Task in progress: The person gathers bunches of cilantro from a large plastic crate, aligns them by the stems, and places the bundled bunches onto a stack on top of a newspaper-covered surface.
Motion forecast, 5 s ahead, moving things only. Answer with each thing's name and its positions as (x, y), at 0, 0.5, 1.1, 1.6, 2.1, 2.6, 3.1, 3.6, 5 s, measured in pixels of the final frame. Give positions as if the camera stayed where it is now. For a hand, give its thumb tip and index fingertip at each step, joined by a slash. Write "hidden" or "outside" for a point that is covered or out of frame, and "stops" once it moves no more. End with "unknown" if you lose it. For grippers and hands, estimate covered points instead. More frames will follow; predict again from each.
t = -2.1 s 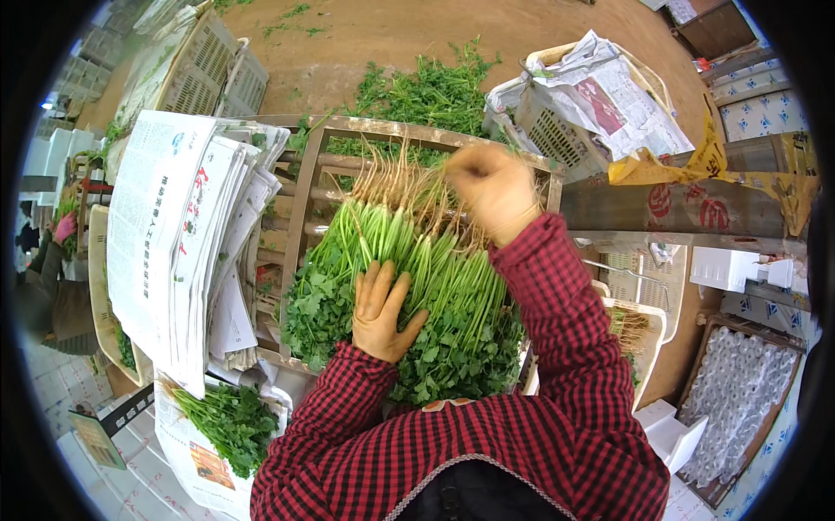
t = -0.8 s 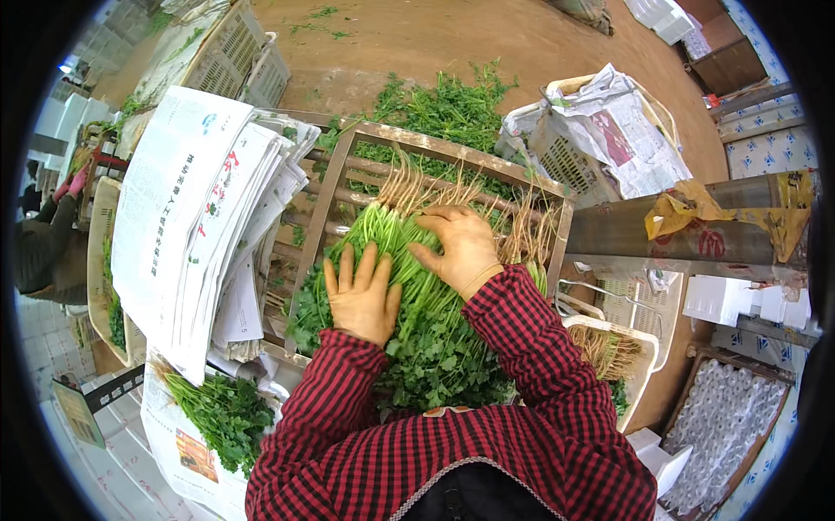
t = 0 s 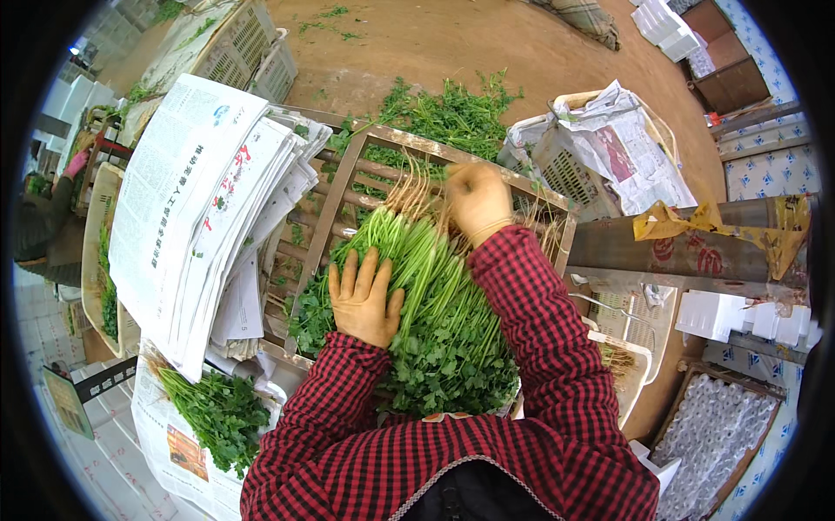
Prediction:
large cilantro bunch with roots: (420, 293) (417, 301) (406, 299) (402, 298) (419, 291) (428, 293) (423, 290) (421, 286) (433, 289)
left hand: (393, 292)/(387, 263) (390, 287)/(376, 254) (328, 246)/(310, 238) (330, 255)/(309, 249) (335, 254)/(315, 245) (336, 253)/(314, 245) (337, 253)/(316, 244) stops
right hand: (456, 178)/(457, 177) (415, 262)/(420, 255) (413, 263)/(423, 257) (406, 255)/(415, 256) (512, 171)/(505, 168) (512, 147)/(510, 151) (480, 157)/(483, 156) (465, 162)/(469, 149) (491, 167)/(498, 158)

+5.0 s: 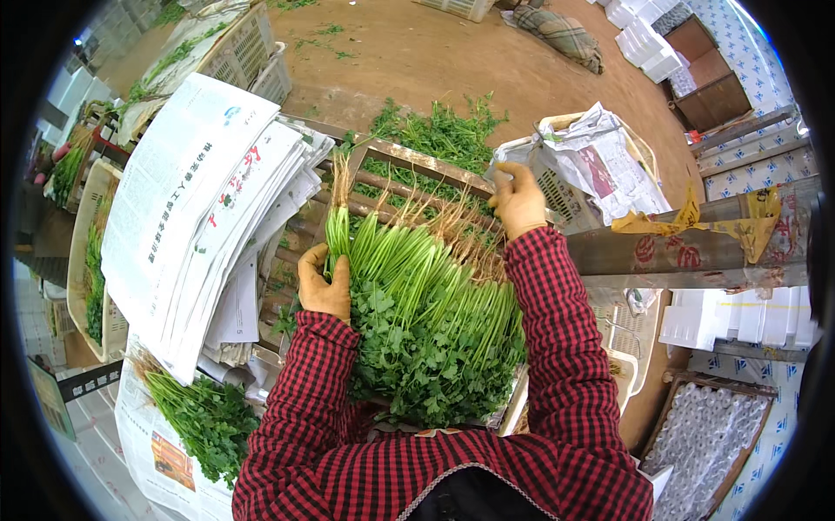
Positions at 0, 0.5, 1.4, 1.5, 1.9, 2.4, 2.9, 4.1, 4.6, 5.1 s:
large cilantro bunch with roots: (428, 297) (431, 294) (413, 311) (416, 303) (432, 301) (450, 308) (444, 314) (454, 334) (455, 368) (478, 307)
left hand: (342, 260)/(321, 248) (345, 257)/(325, 245) (392, 308)/(397, 280) (397, 317)/(403, 291) (363, 243)/(348, 211) (429, 276)/(400, 221) (425, 283)/(412, 233) (448, 291)/(425, 236) (321, 371)/(296, 330) (302, 401)/(281, 378)
right hand: (484, 182)/(491, 174) (513, 175)/(533, 156) (386, 245)/(401, 232) (415, 221)/(423, 214) (541, 279)/(546, 267) (507, 261)/(517, 248) (474, 224)/(458, 192) (434, 282)/(437, 239) (488, 326)/(483, 307) (578, 235)/(578, 214)

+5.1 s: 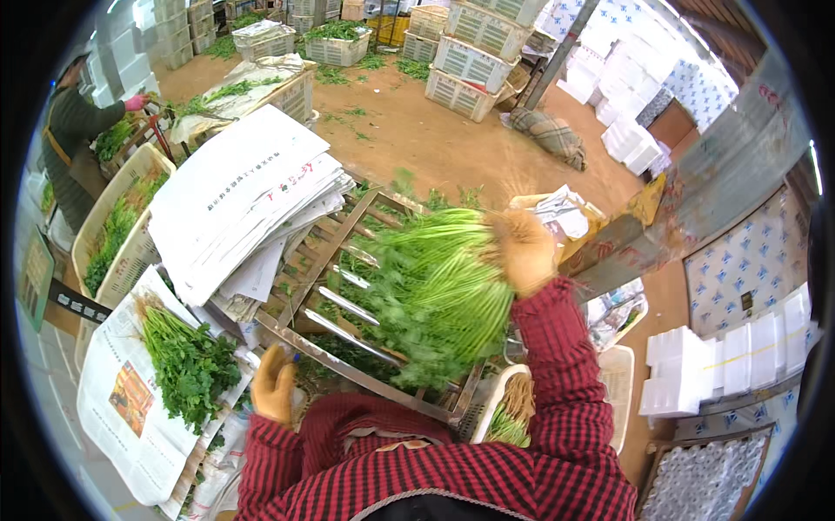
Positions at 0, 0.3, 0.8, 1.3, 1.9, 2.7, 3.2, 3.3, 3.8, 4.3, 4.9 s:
large cilantro bunch with roots: (437, 280) (428, 284) (434, 289) (469, 304) (403, 340) (388, 367) (319, 421) (303, 427) (280, 464) (131, 498) (130, 422)
left hand: (282, 370)/(270, 348) (311, 382)/(299, 357) (420, 380)/(428, 348) (286, 341)/(293, 330) (386, 305)/(395, 281) (311, 398)/(306, 364) (300, 422)/(284, 391) (285, 429)/(273, 406) (218, 462)/(203, 441) (87, 439)/(99, 366) (114, 426)/(113, 391)
right hand: (501, 225)/(503, 217) (476, 244)/(481, 246) (480, 247)/(483, 254) (518, 267)/(518, 273) (407, 312)/(410, 276) (428, 415)/(425, 394) (372, 473)/(358, 461) (357, 475)/(347, 464) (339, 499)/(320, 485) (146, 520)/(130, 506) (95, 385)/(101, 382)

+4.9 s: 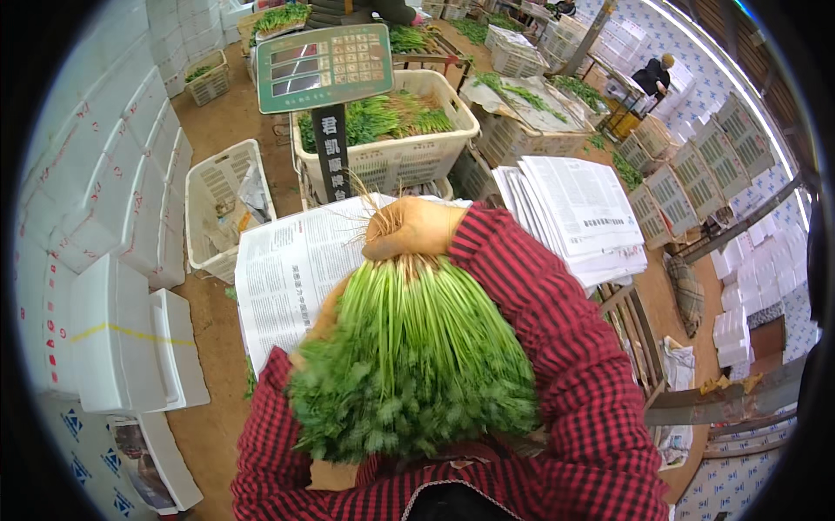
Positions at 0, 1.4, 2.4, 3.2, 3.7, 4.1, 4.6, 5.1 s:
large cilantro bunch with roots: (411, 336) (418, 316) (409, 317) (428, 322) (428, 322) (428, 322) hidden hidden
left hand: (371, 322)/(370, 275) (375, 317)/(334, 272) (361, 342)/(373, 308) (449, 335)/(492, 289) (478, 317)/(496, 283) (449, 315)/(478, 291) (602, 371)/(623, 364) (606, 408)/(616, 400)
right hand: (379, 258)/(385, 261) (457, 318)/(483, 276) (433, 329)/(447, 287) (538, 388)/(546, 368) (532, 405)/(541, 385) (540, 430)/(552, 410) (560, 505)/(568, 500) outside

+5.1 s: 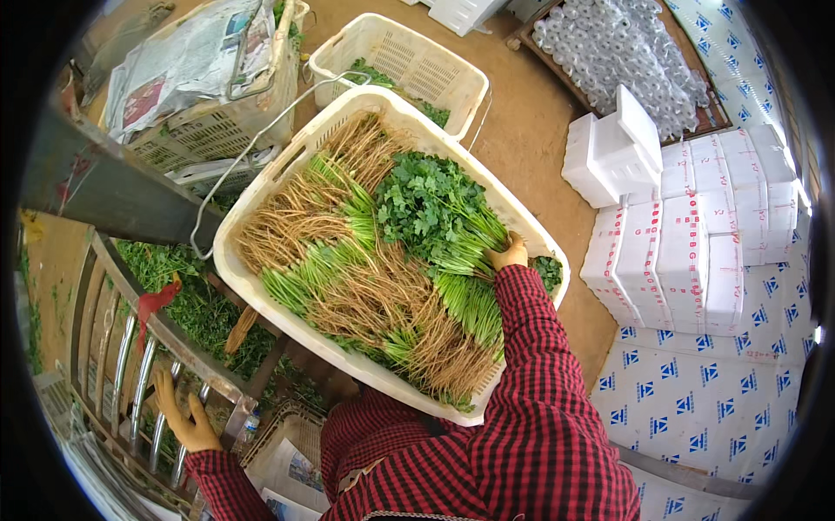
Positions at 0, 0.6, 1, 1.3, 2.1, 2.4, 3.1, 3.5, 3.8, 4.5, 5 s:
leafy cilantro bunch with roots: (446, 221) (438, 221) (440, 220) (440, 215) (437, 229) (432, 228) (428, 231) (431, 232) (433, 236) (492, 255) (486, 267)
left hand: (186, 394)/(166, 371) (177, 397)/(159, 377) (174, 396)/(153, 377) (451, 338)/(440, 309) (430, 275)/(440, 271) (424, 275)/(435, 276) (410, 289)/(409, 296) (433, 300)/(437, 297) (437, 301)/(446, 295) (486, 336)/(460, 298) (453, 378)/(434, 320)
right hand: (489, 252)/(513, 233) (481, 273)/(500, 232) (482, 268)/(502, 231) (489, 262)/(504, 227) (477, 271)/(487, 250) (473, 274)/(477, 272) (483, 273)/(487, 259) (455, 295)/(457, 297) (450, 313)/(456, 290) (474, 270)/(451, 268) (475, 295)/(441, 283)

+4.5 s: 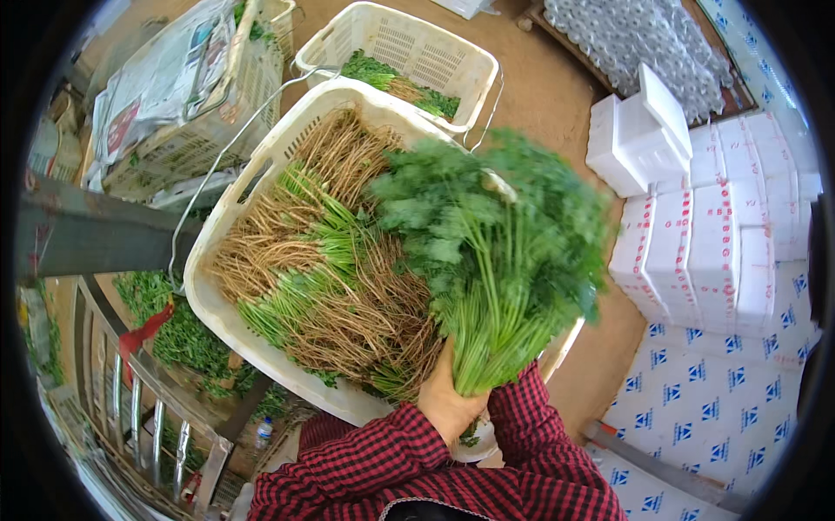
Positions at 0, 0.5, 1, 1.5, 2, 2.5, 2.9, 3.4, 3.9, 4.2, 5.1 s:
leafy cilantro bunch with roots: (496, 280) (479, 307) (202, 390) (213, 388) (213, 396) (220, 388) (291, 390) (267, 388) (137, 445) stops
left hand: (487, 377)/(459, 330) (434, 441)/(418, 367) (240, 452)/(255, 437) (256, 457)/(266, 430) (242, 464)/(253, 438) (240, 493)/(256, 461) (310, 487)/(325, 461) (283, 490)/(293, 469) (187, 480)/(196, 468) (193, 483)/(206, 467) (183, 477)/(186, 458)
right hand: (477, 295)/(451, 290) (465, 344)/(423, 327) (240, 397)/(268, 345) (263, 414)/(261, 368) (398, 285)/(400, 248) (464, 262)/(455, 252) (477, 259)/(464, 254) (492, 258)/(497, 242) (516, 215)/(504, 211) (529, 213)/(525, 204) (188, 433)/(165, 408)

